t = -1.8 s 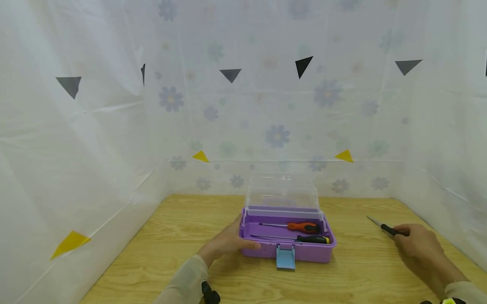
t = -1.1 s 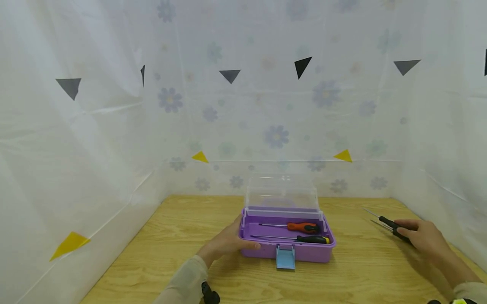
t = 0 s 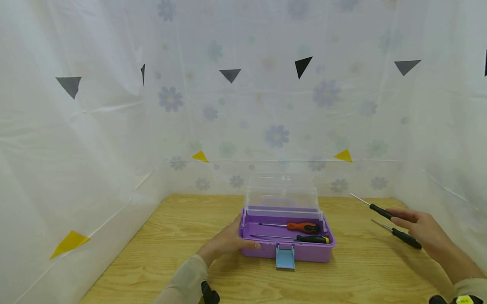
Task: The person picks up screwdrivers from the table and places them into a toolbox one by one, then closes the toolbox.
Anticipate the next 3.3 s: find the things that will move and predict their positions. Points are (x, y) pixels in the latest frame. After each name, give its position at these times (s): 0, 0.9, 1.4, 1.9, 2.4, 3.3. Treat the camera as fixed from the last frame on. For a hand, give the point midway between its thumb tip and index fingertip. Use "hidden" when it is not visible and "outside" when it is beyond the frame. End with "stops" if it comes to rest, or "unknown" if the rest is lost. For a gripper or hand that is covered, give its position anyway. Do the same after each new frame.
black thick-handled screwdriver: (373, 207) (361, 200) (349, 203) (342, 202) (336, 201) (326, 199)
right hand: (389, 213) (379, 208) (367, 207) (360, 205) (354, 205) (344, 201)

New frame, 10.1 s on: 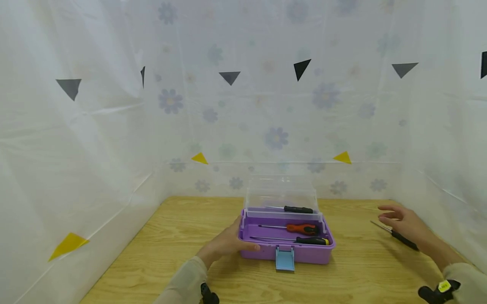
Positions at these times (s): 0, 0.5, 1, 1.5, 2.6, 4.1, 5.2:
slim long-shaft black screwdriver: (391, 232) (391, 232) (391, 232) (391, 232) (390, 232) (389, 223) (366, 209)
right hand: (381, 213) (388, 217) (398, 222) (400, 232) (398, 235) (398, 223) (378, 210)

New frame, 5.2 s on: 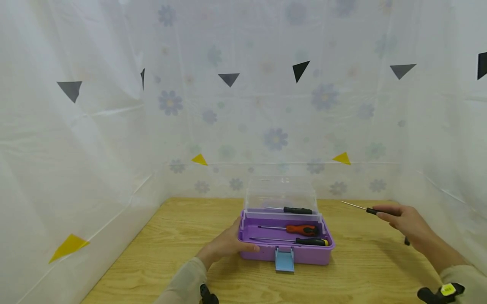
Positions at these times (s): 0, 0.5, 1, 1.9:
slim long-shaft black screwdriver: (365, 209) (357, 206) (344, 204) (323, 200)
right hand: (377, 211) (367, 207) (355, 205) (334, 200)

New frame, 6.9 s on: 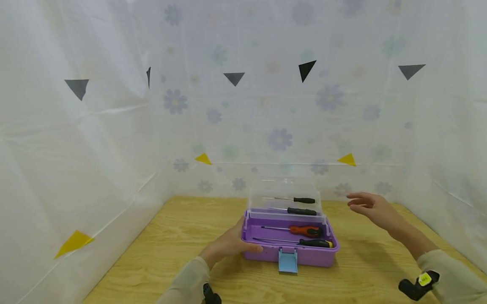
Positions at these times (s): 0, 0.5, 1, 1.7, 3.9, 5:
short small black screwdriver: hidden hidden (413, 244) (413, 244) (413, 236) (393, 216)

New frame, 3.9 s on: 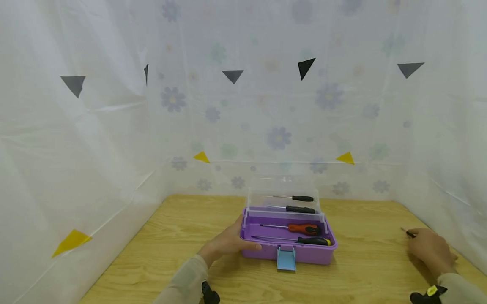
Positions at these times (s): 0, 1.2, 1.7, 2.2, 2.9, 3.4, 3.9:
short small black screwdriver: (410, 234) (391, 215) (392, 212) (386, 210) (364, 203) (347, 199) hidden
right hand: (415, 238) (395, 212) (394, 210) (387, 207) (368, 203) (353, 200) unknown

